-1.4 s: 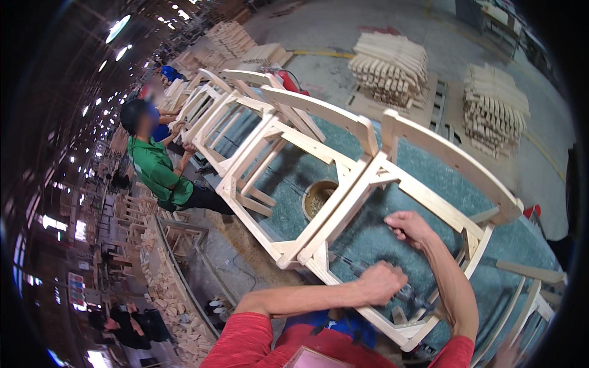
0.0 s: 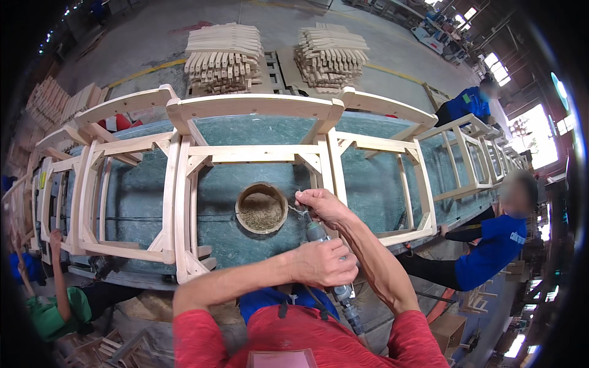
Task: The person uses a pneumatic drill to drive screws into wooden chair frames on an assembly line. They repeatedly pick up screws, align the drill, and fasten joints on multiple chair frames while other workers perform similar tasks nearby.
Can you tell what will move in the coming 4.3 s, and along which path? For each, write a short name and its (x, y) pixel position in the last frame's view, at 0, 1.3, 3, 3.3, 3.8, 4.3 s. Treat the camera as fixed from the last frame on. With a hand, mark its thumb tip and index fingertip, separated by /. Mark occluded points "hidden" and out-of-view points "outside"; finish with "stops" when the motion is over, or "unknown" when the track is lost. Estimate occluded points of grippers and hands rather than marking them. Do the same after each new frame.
grey pneumatic drill with air hose: (324, 250) (308, 222) (234, 217) (242, 214) (237, 192) (232, 188)
handful of small screws: (300, 195) hidden (314, 184) (302, 178) (299, 174) (352, 166)
left hand: (341, 277)/(349, 268) (309, 238)/(313, 233) (216, 214)/(209, 195) (225, 213)/(218, 198) (224, 185)/(221, 175) (211, 185)/(214, 176)
right hand: (297, 192)/(300, 207) (307, 169)/(310, 175) (319, 174)/(312, 172) (314, 161)/(304, 164) (306, 157)/(298, 158) (347, 153)/(345, 151)

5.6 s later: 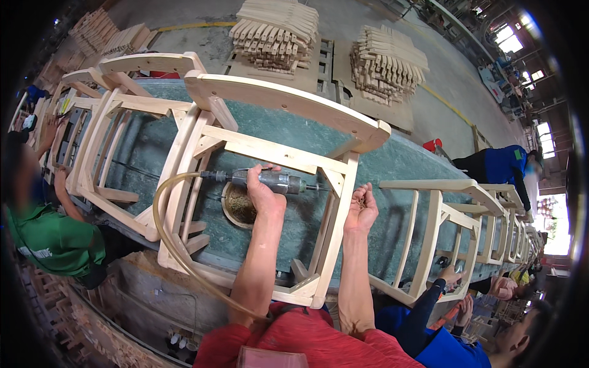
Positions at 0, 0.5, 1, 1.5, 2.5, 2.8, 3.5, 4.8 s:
grey pneumatic drill with air hose: (271, 181) (274, 184) (282, 184) (239, 247) (241, 258) (253, 258) (263, 261) (295, 318)
handful of small screws: (362, 201) (362, 201) (370, 203) (335, 223) (368, 264) (364, 262) hidden (339, 267)
left hand: (258, 165)/(261, 164) (266, 164)/(273, 165) (272, 166)/(278, 168) (249, 243)/(243, 218) (226, 241)/(235, 236) (243, 242)/(250, 238) (259, 246)/(260, 244) (321, 315)/(312, 290)
right hand: (370, 189)/(370, 182) (373, 187)/(368, 180) (385, 188)/(377, 181) (354, 212)/(344, 209) (378, 250)/(373, 243) (375, 249)/(373, 243) (377, 250)/(365, 250) (350, 256)/(343, 258)

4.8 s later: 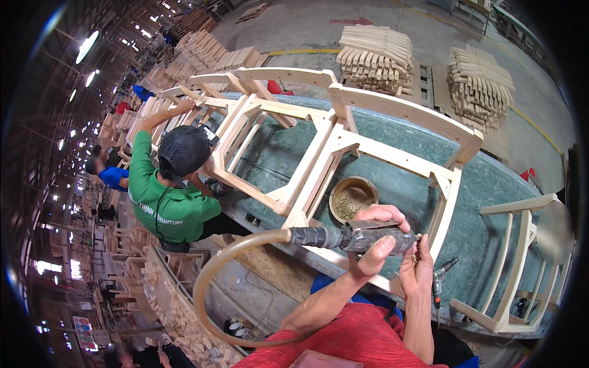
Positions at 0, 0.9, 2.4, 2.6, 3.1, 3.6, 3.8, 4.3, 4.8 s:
grey pneumatic drill with air hose: (368, 239) (391, 207) (425, 228) (424, 229) (402, 237) (356, 229) (357, 224) (357, 214) (354, 210)
handful of small screws: (417, 245) (468, 289) hidden hidden hidden (356, 177) (360, 173) (360, 165) (358, 165)
left hand: (390, 242)/(386, 214) (393, 184)/(400, 187) (437, 222)/(436, 225) (437, 225)/(436, 227) (392, 237)/(404, 226) (360, 251)/(362, 247) (358, 247)/(359, 242) (357, 232)/(357, 229) (356, 230)/(356, 227)
right hand: (427, 236)/(421, 236) (480, 276)/(476, 268) (451, 286)/(449, 284) (450, 288)/(449, 286) (426, 204)/(421, 203) (355, 166)/(356, 175) (356, 165)/(356, 173) (359, 158)/(355, 167) (360, 158)/(354, 165)

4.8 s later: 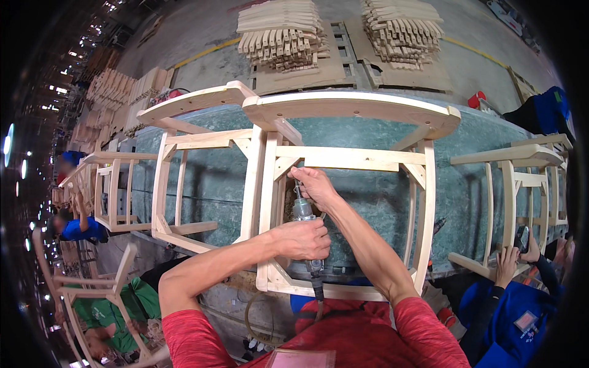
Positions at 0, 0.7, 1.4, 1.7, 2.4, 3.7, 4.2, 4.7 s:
grey pneumatic drill with air hose: (307, 230) (304, 223) (303, 223) (318, 235) (340, 245) (353, 195) (345, 196) (343, 191)
handful of small screws: (294, 177) hidden hidden (312, 184) (317, 169) (291, 182) hidden hidden
left hand: (317, 251)/(316, 247) (314, 242)/(312, 240) (314, 240)/(313, 237) (323, 254)/(329, 250) (328, 251)/(351, 242) (359, 207)/(365, 190) (352, 207)/(357, 192) (348, 200)/(356, 186)
right hand: (293, 169)/(290, 179) (314, 181)/(308, 180) (317, 182)/(314, 178) (313, 172)/(311, 178) (310, 161)/(310, 170) (298, 175)/(290, 182) (330, 178)/(321, 181) (343, 178)/(338, 176)

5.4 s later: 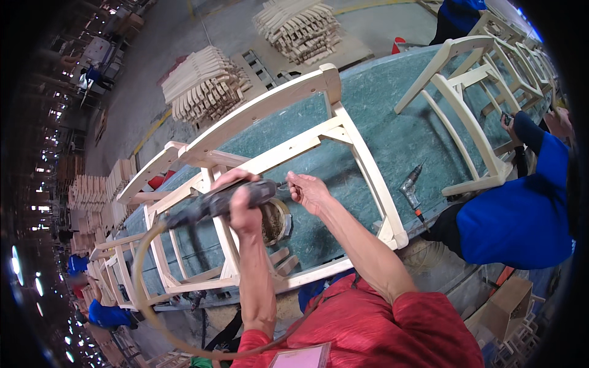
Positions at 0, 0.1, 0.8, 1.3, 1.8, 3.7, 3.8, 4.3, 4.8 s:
grey pneumatic drill with air hose: (230, 200) (226, 217) (212, 247) (203, 206) (249, 211) (331, 248) (332, 250) (334, 256) (324, 262)
handful of small screws: (294, 188) (293, 193) (280, 210) (283, 218) (274, 268) hidden hidden hidden hidden
left hand: (245, 193)/(236, 176) (225, 213)/(213, 193) (206, 248)/(196, 226) (181, 197)/(189, 183) (254, 197)/(261, 198) (359, 239)/(357, 227) (359, 241)/(358, 229) (362, 242)/(363, 231) (355, 242)/(355, 234)
right hand: (288, 174)/(288, 180) (290, 174)/(287, 183) (283, 194)/(276, 200) (287, 209)/(275, 213) (276, 271)/(279, 268) (276, 260)/(284, 254) (278, 263)/(285, 258) (287, 274)/(295, 269) (284, 273)/(290, 270)

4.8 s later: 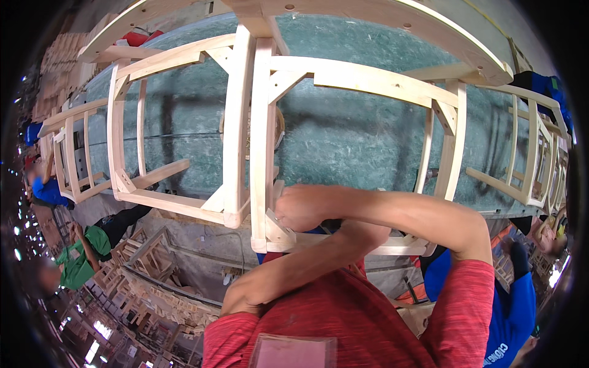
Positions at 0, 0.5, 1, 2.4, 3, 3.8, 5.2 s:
grey pneumatic drill with air hose: (335, 225) (344, 218) (340, 217) (155, 302) (252, 266) (289, 281) (276, 277)
left hand: (380, 222)/(383, 212) (363, 216)/(364, 209) (356, 221)/(357, 204) (138, 325)/(96, 289) (222, 195)/(209, 179) (241, 185)/(231, 168) (219, 185)/(215, 167)
right hand: (286, 224)/(293, 220) (358, 136)/(351, 134) (367, 140)/(359, 133) (215, 307)/(219, 278) (257, 300)/(273, 284) (300, 307)/(319, 298) (285, 296)/(298, 290)

